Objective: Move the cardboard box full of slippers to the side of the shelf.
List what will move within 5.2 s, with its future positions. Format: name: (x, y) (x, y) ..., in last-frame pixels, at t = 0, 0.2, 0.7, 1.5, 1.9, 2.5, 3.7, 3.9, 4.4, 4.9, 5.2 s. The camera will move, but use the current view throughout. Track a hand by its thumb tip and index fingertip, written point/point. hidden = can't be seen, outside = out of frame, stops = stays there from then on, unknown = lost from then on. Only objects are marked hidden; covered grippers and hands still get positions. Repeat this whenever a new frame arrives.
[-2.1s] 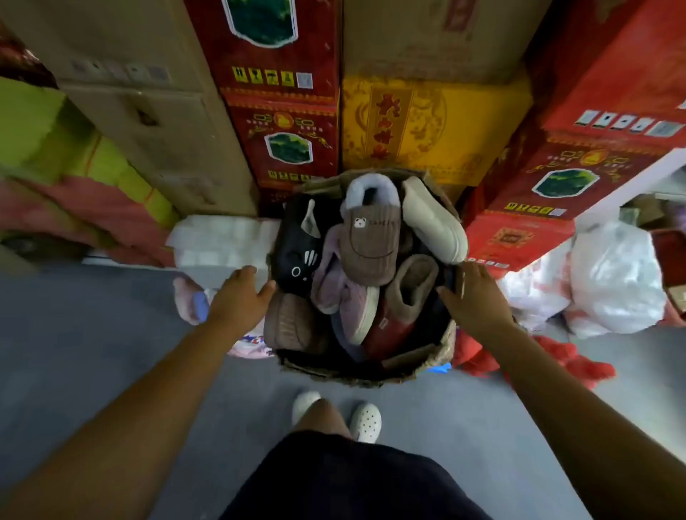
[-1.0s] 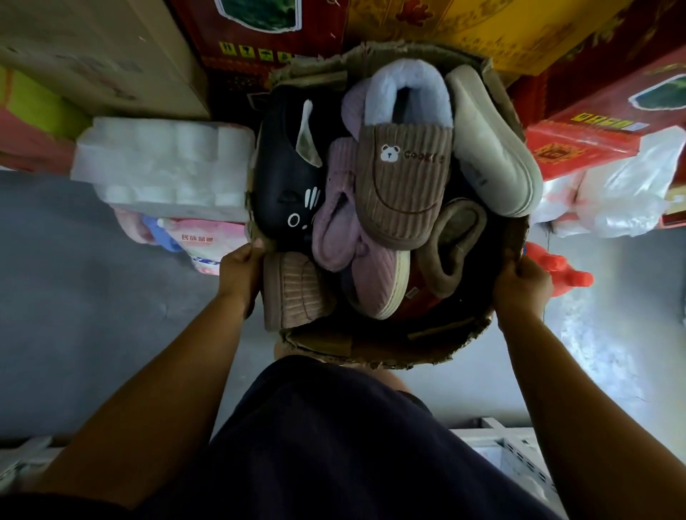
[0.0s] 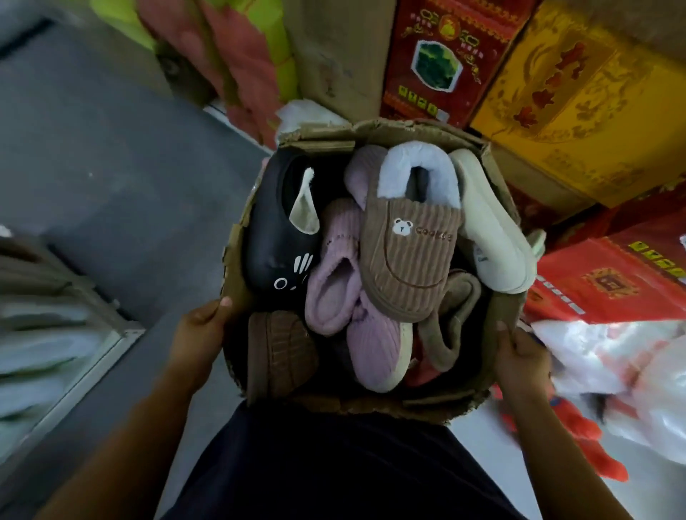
worn cardboard box of plush slippers: (373, 270) (303, 291) (42, 458) outside outside outside outside outside outside stops
left hand: (230, 297)/(245, 309) (166, 365)/(184, 369) outside outside outside outside outside outside outside outside outside
right hand: (501, 326)/(499, 351) (444, 304)/(447, 328) (200, 332)/(226, 343) outside outside outside outside outside outside outside outside

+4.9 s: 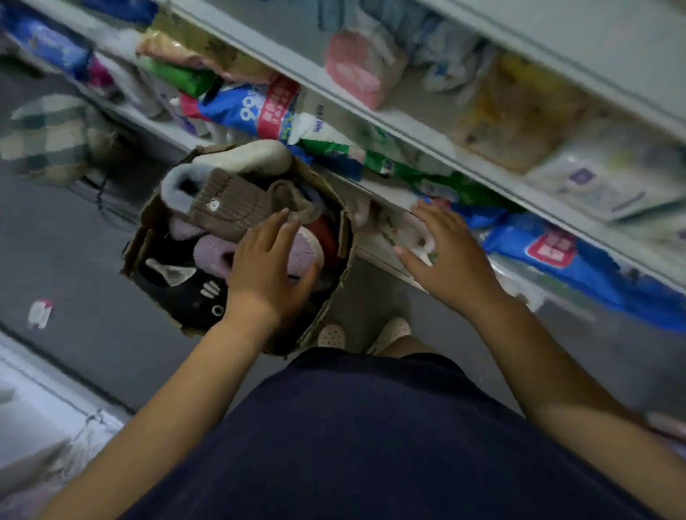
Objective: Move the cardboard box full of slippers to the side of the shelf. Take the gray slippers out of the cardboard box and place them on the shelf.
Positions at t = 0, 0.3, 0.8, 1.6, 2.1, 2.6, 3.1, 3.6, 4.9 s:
left hand: (318, 259)/(296, 220) (464, 300)/(462, 249) outside outside outside outside outside outside outside
right hand: (397, 249)/(414, 210) (516, 349)/(549, 317) outside outside outside outside outside outside outside

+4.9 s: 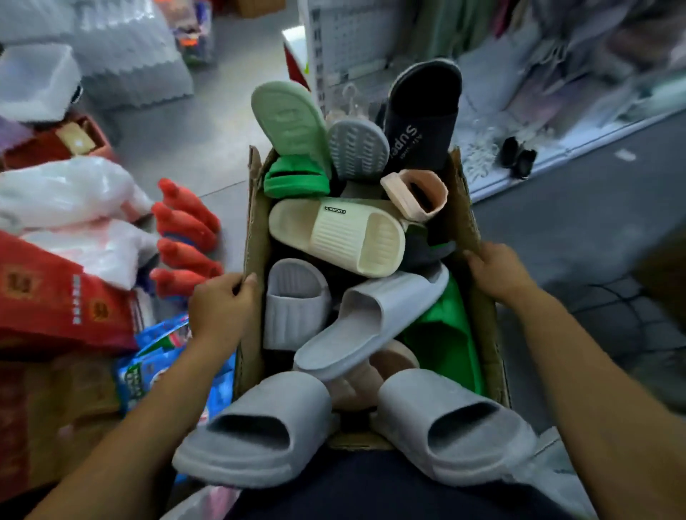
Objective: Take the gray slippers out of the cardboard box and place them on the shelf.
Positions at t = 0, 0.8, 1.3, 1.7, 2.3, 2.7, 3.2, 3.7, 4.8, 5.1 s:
cardboard box of plastic slippers: (364, 295) (624, 219) outside outside outside outside outside outside outside outside
left hand: (252, 275)/(239, 304) (525, 159)/(515, 175) (607, 52)/(592, 59) (681, 20)/(667, 24) outside outside outside outside outside outside
right hand: (466, 254)/(473, 267) outside outside outside outside outside outside outside outside outside

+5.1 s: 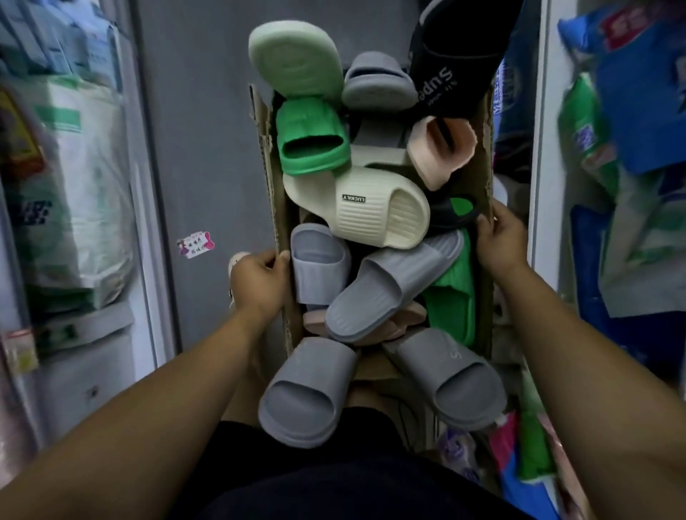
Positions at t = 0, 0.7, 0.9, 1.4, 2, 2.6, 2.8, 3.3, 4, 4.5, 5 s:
cardboard box of plastic slippers: (381, 231) (373, 250) stops
gray slipper with embossed lettering: (308, 391) (311, 385) (319, 372) (300, 408) (198, 419) hidden hidden hidden hidden hidden hidden
gray slipper with embossed lettering: (450, 378) (448, 397) (442, 403) (384, 475) outside hidden hidden hidden hidden hidden hidden
left hand: (282, 252)/(280, 277) (329, 353)/(296, 344) (334, 349)/(299, 352) (318, 376)/(293, 397) (218, 391)/(222, 379) unknown
right hand: (481, 216)/(478, 202) (452, 343)/(461, 340) (441, 360)/(459, 368) (418, 434)/(440, 447) outside unknown

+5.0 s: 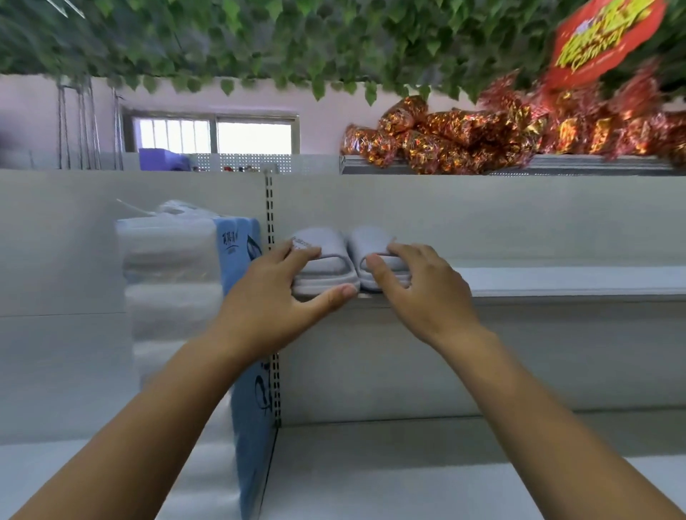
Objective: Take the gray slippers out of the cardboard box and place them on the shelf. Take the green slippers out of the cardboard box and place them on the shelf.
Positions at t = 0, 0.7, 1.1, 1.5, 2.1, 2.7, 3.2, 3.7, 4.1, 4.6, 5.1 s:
gray slipper with embossed lettering: (322, 261) (309, 256) (305, 255) (305, 255) hidden hidden hidden hidden hidden hidden hidden
left hand: (352, 286)/(326, 244) (330, 272)/(311, 238) (327, 279)/(320, 250) (438, 429)/(437, 390) outside outside outside outside outside outside outside
right hand: (373, 258)/(385, 249) (352, 261)/(368, 245) (368, 283)/(384, 247) (482, 452)/(501, 390) outside outside outside outside outside outside outside

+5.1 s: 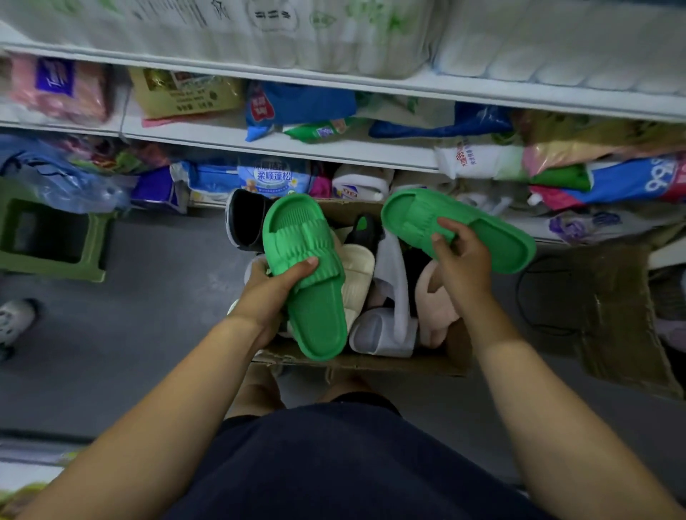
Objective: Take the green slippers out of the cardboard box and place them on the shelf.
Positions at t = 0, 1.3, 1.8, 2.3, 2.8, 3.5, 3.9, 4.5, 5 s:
green ruffled slipper: (305, 274) outside (36, 260) (92, 272) outside outside hidden hidden hidden
green ruffled slipper: (456, 231) (128, 198) (188, 197) (198, 161) (67, 32) hidden hidden hidden hidden
left hand: (322, 259)/(303, 254) outside outside (42, 292)/(4, 219) outside unknown
right hand: (435, 233)/(437, 218) (67, 241)/(125, 215) (144, 251)/(143, 253) (163, 226)/(164, 194) outside/(8, 51) unknown

